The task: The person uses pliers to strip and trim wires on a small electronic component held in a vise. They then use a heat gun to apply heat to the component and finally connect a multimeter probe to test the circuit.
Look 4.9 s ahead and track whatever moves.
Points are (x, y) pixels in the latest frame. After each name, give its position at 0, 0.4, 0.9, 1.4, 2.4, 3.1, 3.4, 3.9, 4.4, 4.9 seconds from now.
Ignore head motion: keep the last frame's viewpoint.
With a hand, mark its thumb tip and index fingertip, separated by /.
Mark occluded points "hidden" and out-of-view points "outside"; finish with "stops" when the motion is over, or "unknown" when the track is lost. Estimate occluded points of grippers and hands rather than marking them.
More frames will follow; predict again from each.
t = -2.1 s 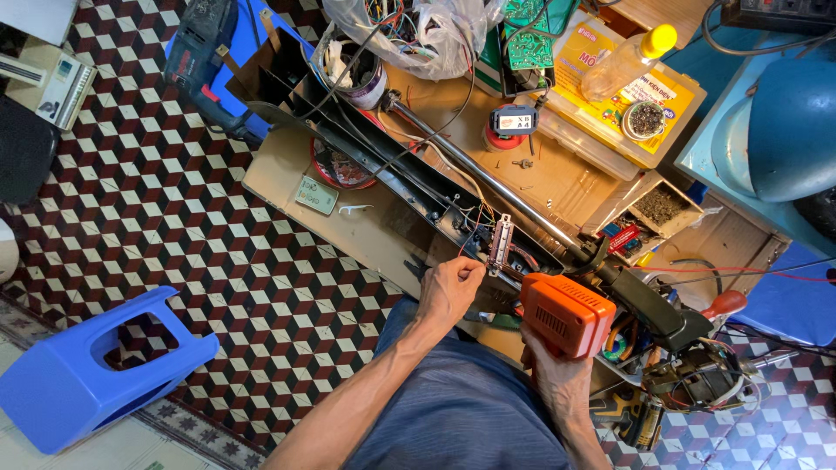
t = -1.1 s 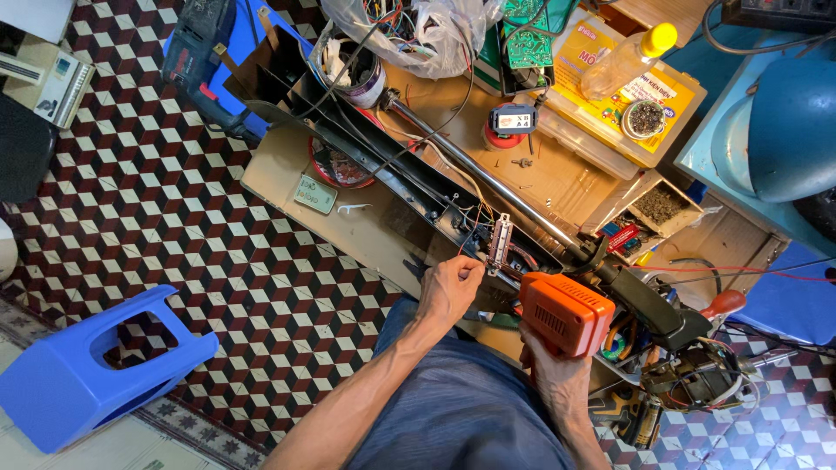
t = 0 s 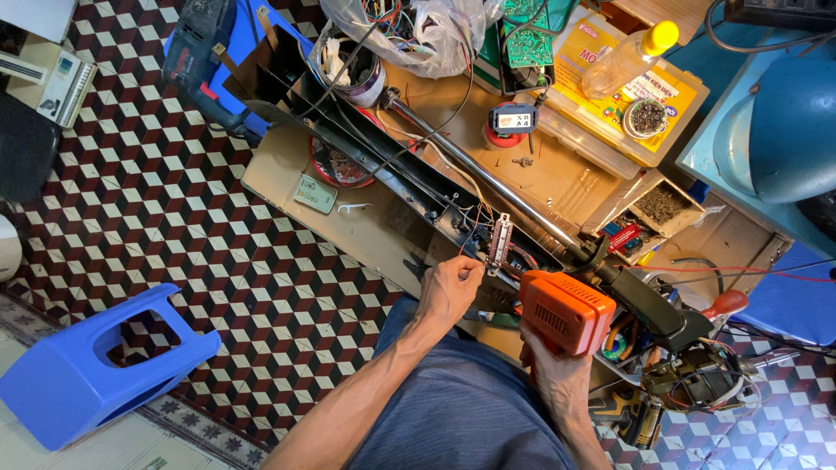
orange soldering gun: (564, 311) (564, 311) (566, 311) (573, 315) (583, 318) (587, 320) (588, 321) (589, 322) (585, 327) (767, 379)
right hand: (525, 330)/(535, 320) (523, 329)/(530, 325) (523, 331)/(533, 322) (530, 331)/(540, 323) (539, 333)/(556, 320) (541, 333)/(556, 324) (541, 333)/(551, 324) (543, 335)/(555, 325) (536, 337)/(546, 332) (706, 352)/(700, 346)

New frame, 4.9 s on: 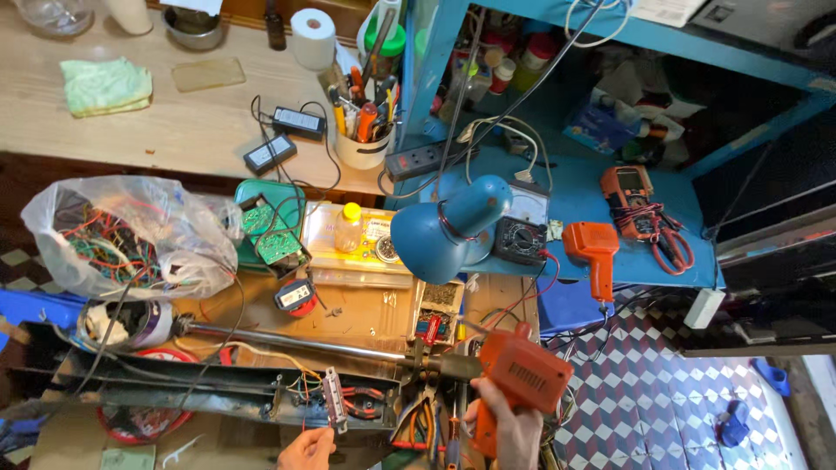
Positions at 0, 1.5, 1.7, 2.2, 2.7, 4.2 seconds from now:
push-button fan switch assembly: (334, 398) (334, 398) (334, 398) (316, 411) (310, 405) (312, 398)
thin red wire: (306, 420) (313, 464) stops
left hand: (332, 421)/(330, 419) (243, 439)/(245, 426) (239, 395)/(243, 377) (263, 391)/(268, 376) (261, 388)/(256, 382) (280, 395)/(277, 388)
right hand: (483, 382)/(484, 378) (511, 374)/(509, 368) (358, 446)/(368, 423) (314, 449)/(332, 429) (315, 438)/(327, 425) (328, 433)/(334, 421)

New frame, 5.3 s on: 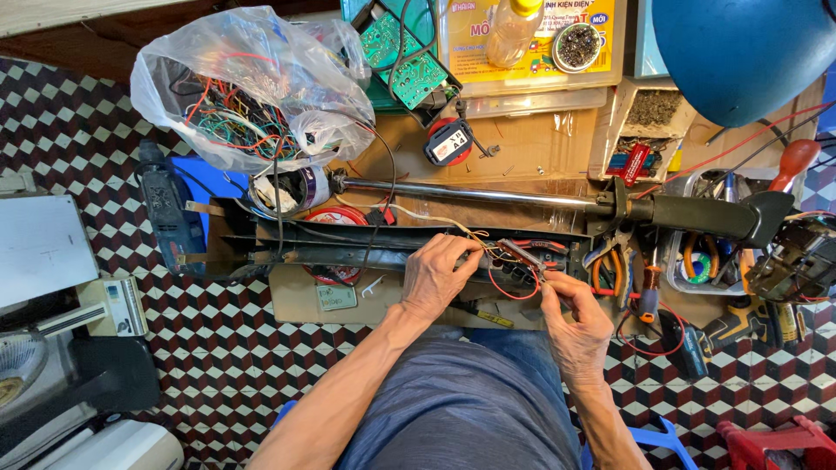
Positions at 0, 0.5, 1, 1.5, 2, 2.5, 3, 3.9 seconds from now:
push-button fan switch assembly: (519, 256) (520, 256) (508, 270) (516, 274) (519, 272) (507, 280) (510, 280) (497, 249)
left hand: (478, 255)/(475, 247) (489, 262)/(482, 245) (438, 263)/(434, 245) (440, 261)/(439, 247) (439, 268)/(436, 260) (472, 288)/(477, 258) (483, 292)/(484, 270) (487, 264)/(481, 244)
right hand: (545, 290)/(550, 281) (549, 285)/(549, 279) (540, 292)/(546, 281) (556, 262)/(553, 263) (563, 274)/(556, 277) (554, 279)/(546, 282) (557, 276)/(550, 280) (555, 263)/(554, 256)

